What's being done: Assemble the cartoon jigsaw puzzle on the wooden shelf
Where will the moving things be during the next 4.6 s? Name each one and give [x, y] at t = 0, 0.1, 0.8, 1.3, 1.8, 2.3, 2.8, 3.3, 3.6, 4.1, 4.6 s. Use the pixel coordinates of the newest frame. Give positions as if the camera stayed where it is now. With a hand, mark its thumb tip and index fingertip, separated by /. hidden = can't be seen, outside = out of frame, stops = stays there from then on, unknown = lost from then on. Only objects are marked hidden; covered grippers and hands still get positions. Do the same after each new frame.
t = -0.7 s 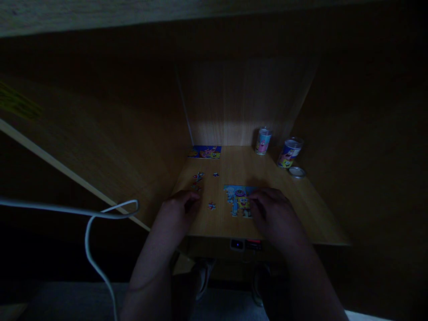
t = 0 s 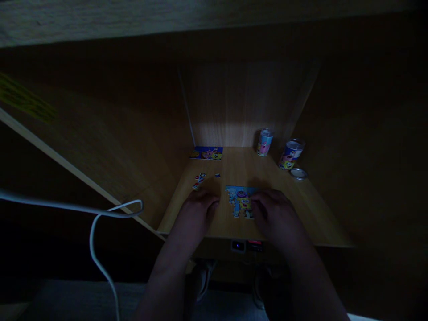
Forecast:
left hand: [215, 203]/[221, 203] [207, 200]/[216, 196] [218, 195]/[215, 184] [220, 197]/[215, 185] [209, 192]/[213, 183] [217, 194]/[217, 181] [198, 197]/[207, 182] [207, 194]/[209, 195] [218, 192]/[209, 176] [218, 196]/[212, 194] [221, 209]/[230, 210]

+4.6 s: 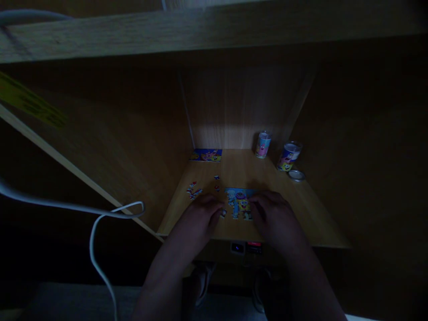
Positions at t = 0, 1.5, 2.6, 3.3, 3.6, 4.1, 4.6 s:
small blue and yellow jigsaw piece: [223, 213] [238, 212] [241, 214] hidden hidden hidden [238, 213]
left hand: [220, 210]/[229, 212] [240, 212]/[247, 213] [242, 218]/[245, 219] [239, 216]/[242, 220] [240, 217]/[243, 219] [238, 214]/[242, 216] [211, 198]/[216, 193]
right hand: [253, 205]/[249, 204] [254, 205]/[250, 204] [254, 204]/[249, 204] [252, 205]/[247, 203] [253, 204]/[249, 201] [256, 199]/[254, 197] [257, 199]/[257, 193]

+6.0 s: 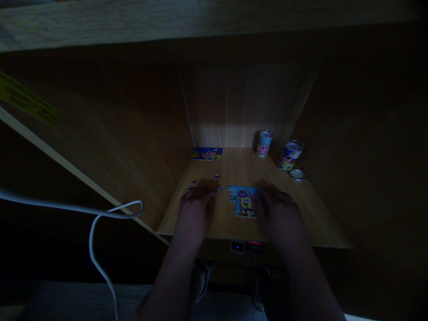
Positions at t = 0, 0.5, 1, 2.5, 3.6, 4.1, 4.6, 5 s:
left hand: [203, 207]/[218, 196] [205, 203]/[218, 198] [206, 203]/[218, 200] [208, 201]/[219, 200] [208, 201]/[218, 200] [208, 202]/[218, 200] [208, 201]/[218, 200] [212, 200]/[219, 199]
right hand: [257, 199]/[257, 196] [257, 199]/[257, 195] [257, 198]/[257, 196] [257, 199]/[256, 196] [255, 199]/[256, 195] [252, 202]/[256, 194] stops

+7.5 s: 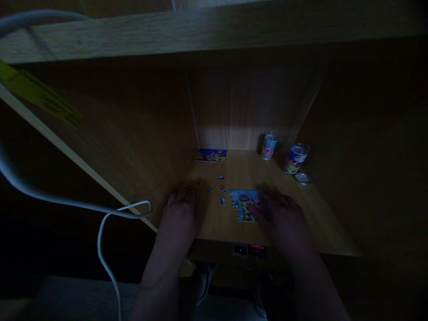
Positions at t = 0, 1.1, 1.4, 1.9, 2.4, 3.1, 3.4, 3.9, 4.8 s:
small multicolored jigsaw piece: hidden [215, 205] [219, 208] [226, 215] [229, 222] stops
left hand: [186, 207]/[199, 189] [204, 199]/[209, 199] [220, 204]/[222, 204] [227, 215]/[228, 216] [223, 210]/[227, 214] [217, 204]/[222, 205] [213, 200]/[217, 201] [221, 207]/[222, 210] [204, 200]/[211, 193]

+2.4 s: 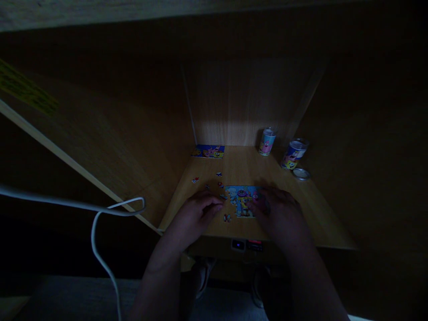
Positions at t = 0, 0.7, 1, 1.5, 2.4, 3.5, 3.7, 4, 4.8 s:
small pink jigsaw piece: [195, 180] [195, 180] [195, 180] [195, 180] hidden hidden hidden [211, 194] [214, 196]
left hand: [221, 206]/[225, 210] [215, 200]/[220, 201] [211, 196]/[215, 197] [219, 203]/[220, 206] [202, 196]/[209, 189] [198, 192]/[201, 183] [204, 193]/[205, 181] [209, 194]/[209, 183] [203, 196]/[211, 193]

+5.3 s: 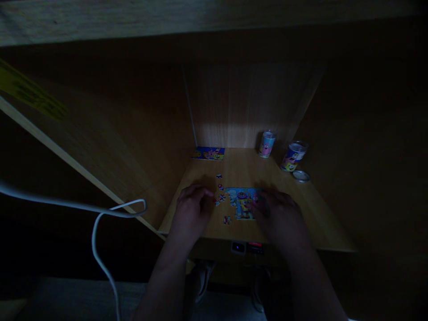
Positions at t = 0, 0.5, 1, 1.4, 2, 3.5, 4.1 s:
small multicolored jigsaw piece: [227, 220] [227, 220] [227, 220] [227, 220] [227, 220] [226, 218] [226, 207]
left hand: [205, 199]/[214, 197] [213, 198]/[218, 193] [220, 205]/[226, 189] [201, 198]/[213, 188] [217, 205]/[218, 204] [225, 223]/[226, 219] [224, 211]/[223, 211]

